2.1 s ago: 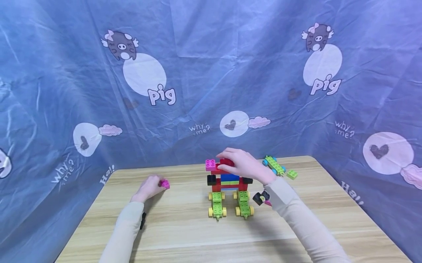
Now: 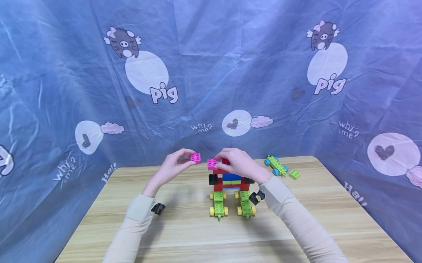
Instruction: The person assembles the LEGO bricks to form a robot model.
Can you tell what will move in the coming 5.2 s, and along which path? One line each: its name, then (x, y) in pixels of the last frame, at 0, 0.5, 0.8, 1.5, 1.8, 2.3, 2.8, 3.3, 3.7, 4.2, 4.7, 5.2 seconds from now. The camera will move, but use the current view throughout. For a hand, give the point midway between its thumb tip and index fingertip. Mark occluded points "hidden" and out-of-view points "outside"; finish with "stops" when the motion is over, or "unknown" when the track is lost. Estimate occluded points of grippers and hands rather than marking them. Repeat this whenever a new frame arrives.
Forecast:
pink square LEGO brick: (195, 158) (203, 157) (205, 158) stops
left hand: (198, 160) (205, 159) (207, 160) (209, 161) (210, 161) stops

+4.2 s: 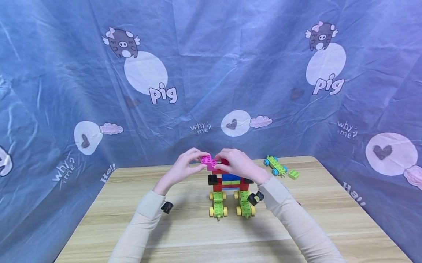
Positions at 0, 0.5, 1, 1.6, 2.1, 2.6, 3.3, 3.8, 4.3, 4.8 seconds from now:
right hand: (219, 166) (219, 166) (218, 166) (219, 166) (221, 164) (243, 159) (268, 180) (273, 201) (273, 209) (275, 208)

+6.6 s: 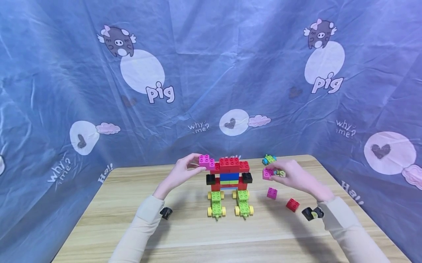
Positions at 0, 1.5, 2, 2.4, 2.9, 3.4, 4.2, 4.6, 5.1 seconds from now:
pink square LEGO brick: (268, 174) (251, 161) stops
right hand: (273, 176) (256, 163) (254, 163) (253, 164) (252, 164) (253, 164) (252, 165) (256, 163) (269, 170)

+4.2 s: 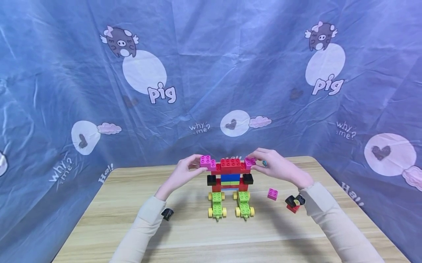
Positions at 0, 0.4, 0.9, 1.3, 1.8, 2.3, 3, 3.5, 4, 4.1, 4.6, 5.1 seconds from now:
pink square LEGO brick: (272, 194) (272, 194) (272, 194) (272, 194) (272, 193) (272, 193) (274, 187) (276, 179) (274, 172) (274, 171) (271, 163) (268, 159)
left hand: (210, 165) (210, 165) (209, 165) (210, 165) (210, 165) (210, 165) (209, 165) (209, 165) (208, 163) (209, 163) (222, 158) (239, 158)
right hand: (253, 166) (257, 163) (270, 171) (277, 183) (278, 193) (278, 197) (280, 190) (281, 182) (279, 175) (279, 173) (277, 165) (275, 161)

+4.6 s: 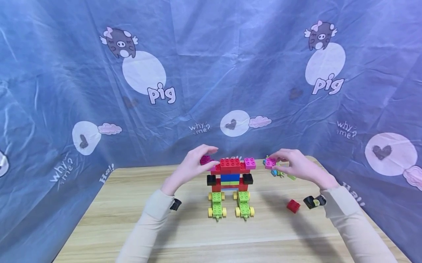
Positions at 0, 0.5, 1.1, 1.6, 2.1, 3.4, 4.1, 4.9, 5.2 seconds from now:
pink square LEGO brick: (270, 163) (267, 159) (263, 156) (260, 157) (257, 158) (255, 158) stops
left hand: (222, 158) (239, 158) (253, 162) stops
right hand: (277, 165) (274, 160) (270, 159) (266, 159) (263, 160) (261, 160) stops

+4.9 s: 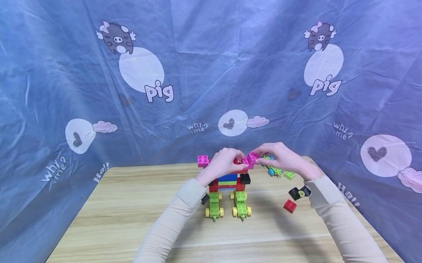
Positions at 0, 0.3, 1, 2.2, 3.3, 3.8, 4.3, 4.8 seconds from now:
left hand: (251, 164) (251, 164) (251, 164) (251, 164) (235, 158) (220, 160) (216, 162) (212, 162)
right hand: (258, 160) (258, 160) (258, 161) (257, 161) (260, 159) (267, 163) (280, 178) (290, 195)

